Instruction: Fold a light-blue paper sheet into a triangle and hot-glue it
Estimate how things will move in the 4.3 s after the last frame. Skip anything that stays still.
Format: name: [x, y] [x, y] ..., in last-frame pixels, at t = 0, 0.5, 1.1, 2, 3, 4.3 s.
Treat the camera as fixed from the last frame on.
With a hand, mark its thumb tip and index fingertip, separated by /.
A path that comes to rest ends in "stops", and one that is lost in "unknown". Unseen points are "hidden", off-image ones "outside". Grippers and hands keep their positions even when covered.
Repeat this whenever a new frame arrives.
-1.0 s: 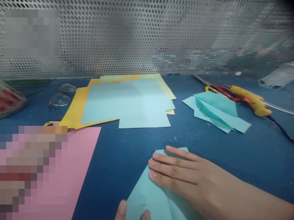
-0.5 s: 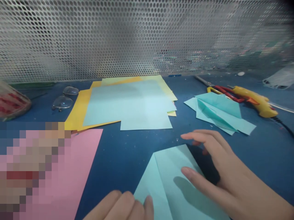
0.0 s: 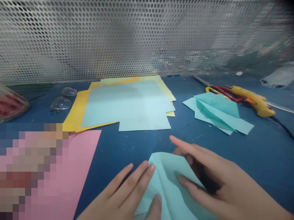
light-blue paper sheet: [164, 194] [162, 199] [161, 198] [163, 199] [164, 201] [166, 198]
left hand: [149, 206]/[156, 196] outside/[152, 183] [147, 216]/[152, 175] [144, 193]/[150, 193] [153, 201]/[158, 179] outside/[173, 196]
right hand: [184, 169]/[166, 137] [176, 197]/[151, 181] [176, 200]/[150, 180] [170, 203]/[146, 179] [185, 197]/[158, 184] outside/[181, 201]

